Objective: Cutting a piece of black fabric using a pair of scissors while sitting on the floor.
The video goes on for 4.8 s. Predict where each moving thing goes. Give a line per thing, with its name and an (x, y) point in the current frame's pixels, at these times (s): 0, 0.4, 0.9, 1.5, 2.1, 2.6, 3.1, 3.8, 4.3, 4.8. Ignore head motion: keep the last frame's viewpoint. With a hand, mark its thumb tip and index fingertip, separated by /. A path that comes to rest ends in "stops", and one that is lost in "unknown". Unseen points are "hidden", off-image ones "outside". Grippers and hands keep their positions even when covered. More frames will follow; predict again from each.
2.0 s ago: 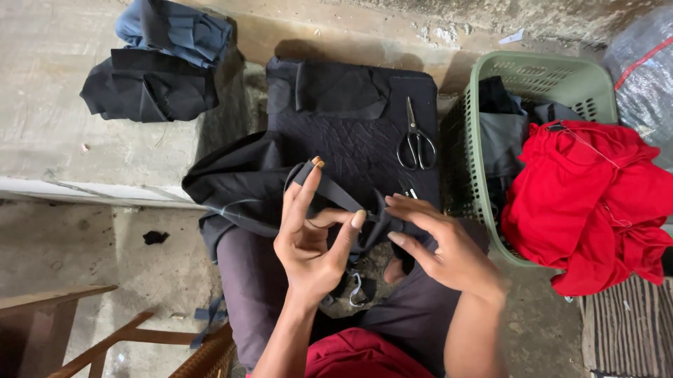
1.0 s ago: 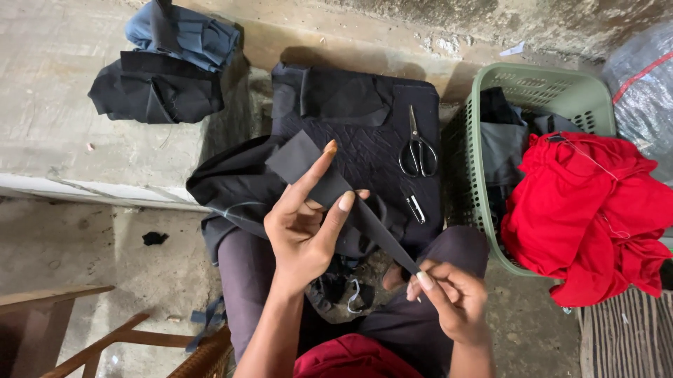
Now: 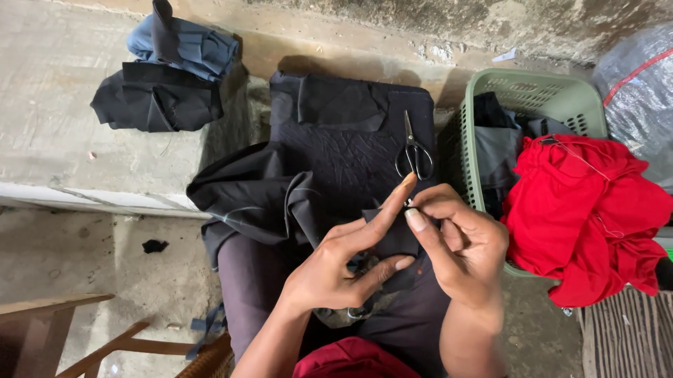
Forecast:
narrow black fabric strip: (395, 237) (412, 213) (391, 208) (409, 228) hidden hidden hidden hidden hidden hidden
large black fabric with chalk marks: (261, 197) (261, 197) (261, 197) (261, 197) (261, 197) (277, 205) (292, 252) (319, 338) (330, 367) outside
left hand: (408, 263)/(403, 187) (383, 235)/(378, 200) (399, 227)/(388, 231) (364, 243)/(360, 230) (296, 240)/(271, 216) (289, 229)/(290, 220) (324, 230)/(303, 179) (368, 240)/(365, 255) (393, 281)/(379, 283) (387, 291)/(376, 291)
right hand: (415, 217)/(420, 224) (440, 204)/(445, 207) (435, 196)/(455, 178) (423, 214)/(416, 210) (362, 266)/(362, 255) (322, 198)/(326, 204) (367, 213)/(373, 211) (378, 244)/(383, 224) (399, 248)/(400, 247) (446, 221)/(428, 218)

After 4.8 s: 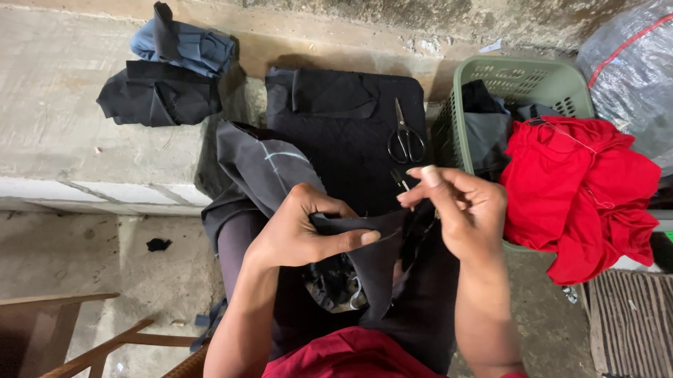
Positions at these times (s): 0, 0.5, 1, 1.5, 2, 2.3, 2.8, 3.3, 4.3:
large black fabric with chalk marks: (292, 187) (293, 206) (304, 199) (319, 170) (308, 150) (305, 145) (305, 131) (281, 96) (282, 106)
left hand: (373, 238)/(364, 240) (361, 227)/(340, 231) (312, 178)/(289, 193) (323, 156)/(312, 165) (292, 142)/(282, 152) (278, 137)/(268, 149) (274, 113)/(272, 106) (384, 208)/(382, 198) (387, 203)/(354, 196)
right hand: (426, 174)/(411, 175) (443, 223)/(427, 211) (513, 189)/(503, 184) (368, 244)/(368, 201) (389, 219)/(390, 224) (416, 199)/(413, 202) (408, 201)/(404, 206) (411, 171)/(410, 185) (469, 146)/(456, 156)

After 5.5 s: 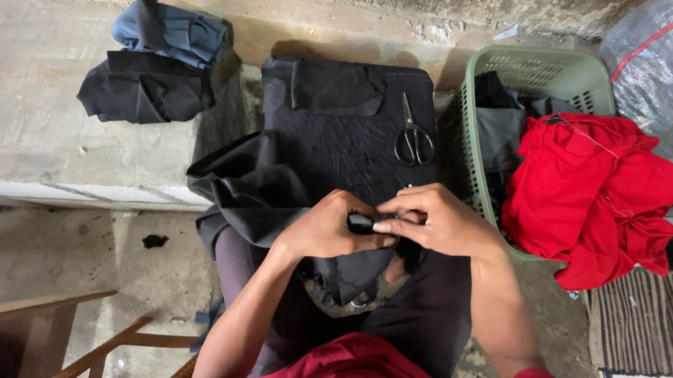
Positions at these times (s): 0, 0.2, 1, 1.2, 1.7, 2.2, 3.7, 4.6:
left hand: (396, 237)/(374, 245) (382, 248)/(374, 224) (378, 253)/(369, 208) (371, 247)/(367, 197) (377, 247)/(374, 215) (374, 231)/(368, 183) (369, 217)/(344, 197) (362, 207)/(335, 203)
right hand: (383, 224)/(377, 217) (385, 220)/(385, 226) (410, 192)/(408, 202) (426, 182)/(423, 187) (388, 162)/(389, 171) (381, 182)/(389, 156) (388, 189)/(382, 195) (407, 177)/(397, 186)

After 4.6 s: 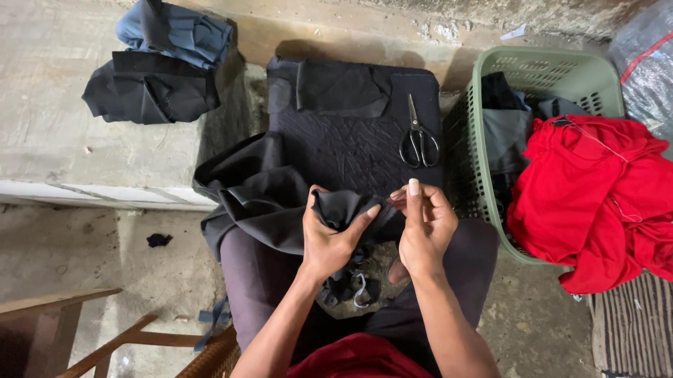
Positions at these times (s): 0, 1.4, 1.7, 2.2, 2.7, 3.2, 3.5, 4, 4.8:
left hand: (367, 211)/(340, 206) (365, 223)/(342, 209) (371, 224)/(350, 215) (383, 231)/(350, 227) (377, 227)/(346, 225) (379, 228)/(345, 228) (373, 230)/(339, 226) (379, 235)/(347, 228) (378, 216)/(342, 217)
right hand: (412, 181)/(402, 190) (406, 177)/(398, 195) (395, 188)/(393, 203) (397, 181)/(392, 201) (399, 177)/(392, 199) (401, 177)/(393, 199) (402, 179)/(397, 202) (387, 189)/(387, 212) (412, 182)/(400, 183)

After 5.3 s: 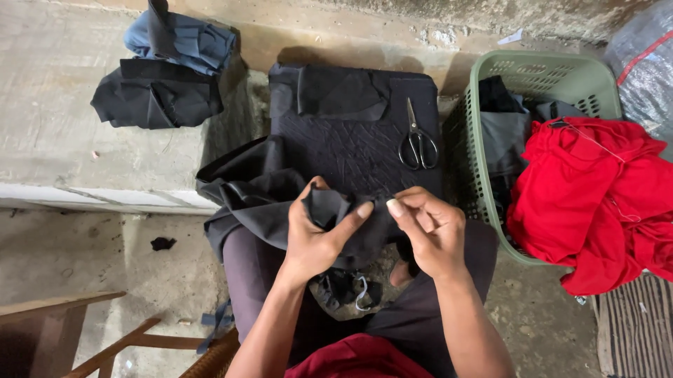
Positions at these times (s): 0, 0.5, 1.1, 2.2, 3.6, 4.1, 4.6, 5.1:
left hand: (365, 211)/(343, 213) (362, 208)/(335, 223) (371, 220)/(368, 193) (366, 204)/(370, 211) (371, 199)/(375, 205) (382, 229)/(384, 234) (374, 230)/(376, 240) (374, 229)/(379, 235)
right hand: (390, 203)/(388, 210) (402, 208)/(396, 218) (415, 204)/(395, 215) (374, 209)/(372, 213) (419, 177)/(394, 196) (431, 170)/(425, 205) (385, 228)/(373, 228) (388, 232)/(384, 243)

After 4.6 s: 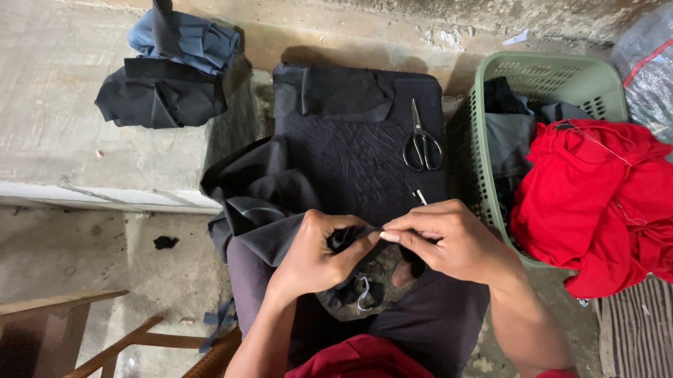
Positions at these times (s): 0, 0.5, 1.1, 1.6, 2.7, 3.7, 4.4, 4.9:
left hand: (378, 233)/(380, 244) (378, 232)/(383, 239) (372, 227)/(378, 231) (367, 219)/(372, 229) (383, 231)/(376, 231) (367, 214)/(370, 222) (375, 221)/(381, 227) (371, 213)/(375, 219)
right hand: (389, 231)/(377, 231) (392, 235)/(388, 246) (397, 210)/(390, 219) (409, 195)/(399, 206) (417, 191)/(406, 199) (382, 227)/(390, 228) (382, 237)/(389, 241) (396, 220)/(398, 235)

